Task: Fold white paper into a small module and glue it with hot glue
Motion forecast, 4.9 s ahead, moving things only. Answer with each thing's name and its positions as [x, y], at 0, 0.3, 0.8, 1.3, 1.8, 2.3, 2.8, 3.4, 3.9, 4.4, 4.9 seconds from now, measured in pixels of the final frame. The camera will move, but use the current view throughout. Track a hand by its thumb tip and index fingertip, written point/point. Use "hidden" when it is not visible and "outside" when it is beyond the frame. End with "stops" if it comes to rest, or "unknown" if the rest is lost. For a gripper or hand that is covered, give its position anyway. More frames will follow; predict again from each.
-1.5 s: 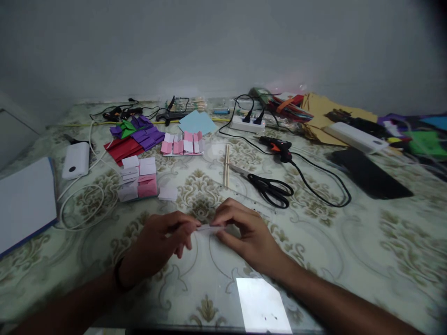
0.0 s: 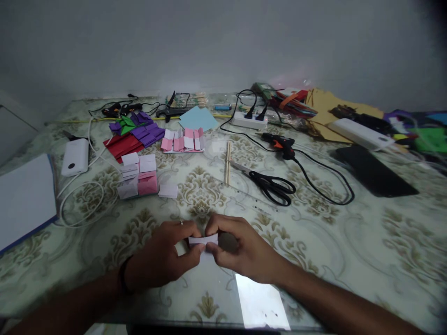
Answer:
white paper sheet being folded: [204, 245] [203, 250] [201, 250] [201, 242] [197, 224] [195, 225] [197, 229] [195, 226] [198, 225] [197, 234] [204, 233]
left hand: [199, 245]/[195, 250] [198, 252]/[191, 257] [194, 246]/[184, 249] [200, 237]/[193, 242] [201, 215]/[191, 217] [200, 219]/[191, 216] [200, 223]/[191, 221] [198, 220]/[188, 220] [198, 217]/[192, 220] [193, 231]/[187, 227] [195, 229]/[184, 226]
right hand: [208, 247]/[212, 247] [206, 253]/[209, 253] [213, 251]/[220, 253] [204, 240]/[211, 242] [196, 217]/[206, 220] [194, 221]/[205, 219] [199, 226]/[210, 221] [204, 214]/[206, 212] [196, 222]/[205, 223] [196, 231]/[200, 230] [200, 232]/[208, 225]

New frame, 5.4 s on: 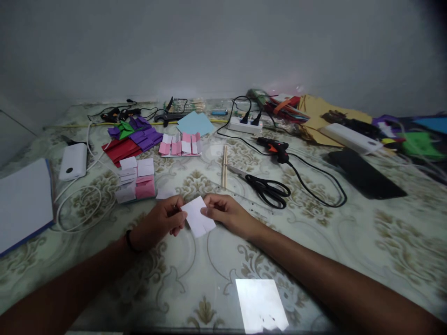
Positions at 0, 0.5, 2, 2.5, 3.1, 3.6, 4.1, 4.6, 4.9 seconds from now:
white paper sheet being folded: [198, 217] [200, 225] [198, 238] [196, 231] [193, 238] [194, 229] [196, 233] [193, 233] [193, 222]
left hand: [190, 215]/[180, 217] [195, 224]/[188, 232] [192, 231]/[185, 235] [193, 221]/[189, 226] [188, 228]/[186, 230] [193, 221]/[185, 226] [196, 224]/[187, 233] [193, 220]/[186, 231] [189, 208]/[183, 221]
right hand: [199, 211]/[206, 214] [195, 218]/[201, 222] [196, 234]/[203, 231] [194, 223]/[201, 223] [199, 234]/[203, 228] [194, 222]/[202, 223] [196, 229]/[202, 226] [197, 230]/[207, 226] [195, 218]/[200, 220]

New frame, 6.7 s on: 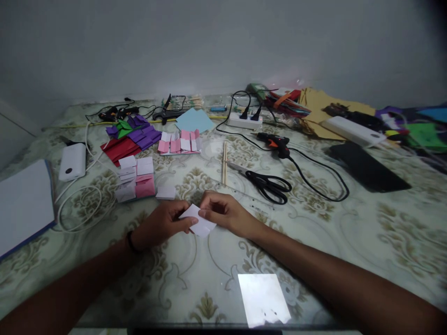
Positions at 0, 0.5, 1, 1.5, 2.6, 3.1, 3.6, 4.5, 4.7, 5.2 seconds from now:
white paper sheet being folded: [198, 221] [195, 229] [188, 210] [190, 213] [189, 214] [196, 211] [200, 211] [198, 208] [198, 205] [196, 205]
left hand: [197, 220]/[189, 224] [195, 218]/[181, 224] [192, 204]/[187, 201] [194, 212]/[190, 203] [189, 208]/[188, 193] [189, 214]/[193, 202] [187, 214]/[193, 213] [189, 213]/[189, 212] [187, 212]/[189, 211] [196, 211]/[190, 210]
right hand: [197, 214]/[204, 216] [197, 221]/[207, 223] [201, 207]/[194, 204] [196, 212]/[198, 203] [196, 225]/[191, 215] [197, 217]/[195, 211] [198, 213]/[196, 203] [200, 216]/[194, 212] [198, 215]/[195, 211] [197, 205]/[202, 217]

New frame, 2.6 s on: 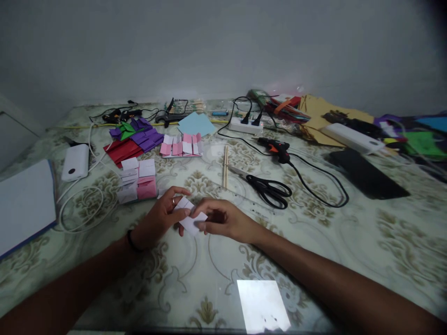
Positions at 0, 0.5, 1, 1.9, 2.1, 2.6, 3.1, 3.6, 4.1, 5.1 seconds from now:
white paper sheet being folded: [191, 216] [198, 214] [202, 214] [200, 211] [200, 208] [197, 208] [198, 208] [193, 216] [192, 214] [190, 218]
left hand: [191, 211]/[190, 196] [191, 217]/[194, 204] [189, 217]/[194, 216] [190, 215]/[191, 214] [189, 214]/[190, 213] [197, 214]/[191, 212] [195, 211]/[190, 207] [189, 211]/[181, 220] [189, 209]/[194, 207] [185, 212]/[193, 210]
right hand: [198, 227]/[193, 218] [198, 219]/[197, 214] [200, 216]/[198, 205] [202, 219]/[196, 214] [200, 218]/[196, 213] [199, 208]/[203, 219] [201, 207]/[206, 208] [198, 211]/[200, 214] [200, 208]/[199, 211] [201, 212]/[197, 218]

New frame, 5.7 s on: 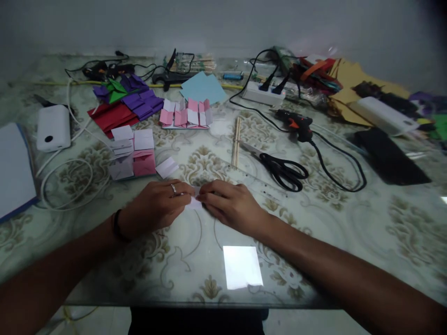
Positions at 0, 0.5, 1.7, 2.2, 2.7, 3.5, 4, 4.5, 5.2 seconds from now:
left hand: [184, 198]/[188, 207] [182, 197]/[190, 203] [185, 192]/[189, 191] [185, 194]/[189, 188] [185, 195]/[187, 195] [190, 204]/[192, 201] [189, 204]/[191, 197] [189, 204]/[193, 201] [184, 195]/[188, 198]
right hand: [205, 199]/[198, 201] [200, 207]/[192, 203] [201, 196]/[200, 198] [200, 194]/[204, 200] [198, 199]/[197, 196] [198, 201]/[195, 196] [198, 200]/[198, 190] [199, 198]/[199, 191] [200, 198]/[199, 198]

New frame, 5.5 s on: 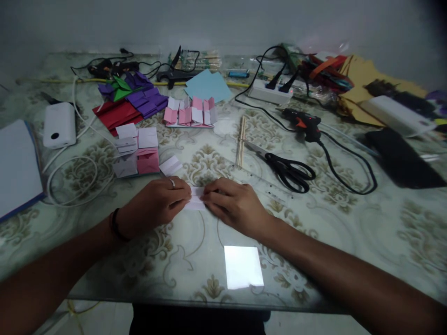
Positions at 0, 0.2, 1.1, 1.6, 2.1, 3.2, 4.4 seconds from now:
white paper sheet being folded: [195, 199] [195, 198] [194, 198] [193, 198] [194, 200] [195, 199] [209, 204]
left hand: [188, 198]/[191, 205] [189, 201]/[191, 205] [185, 200]/[190, 201] [182, 197]/[187, 201] [187, 200]/[191, 206] [188, 209]/[188, 208] [202, 213]/[203, 220]
right hand: [206, 199]/[202, 201] [204, 203]/[201, 203] [202, 203]/[197, 202] [203, 204]/[198, 203] [204, 205]/[198, 204] [219, 209]/[202, 191] [210, 218]/[212, 221]

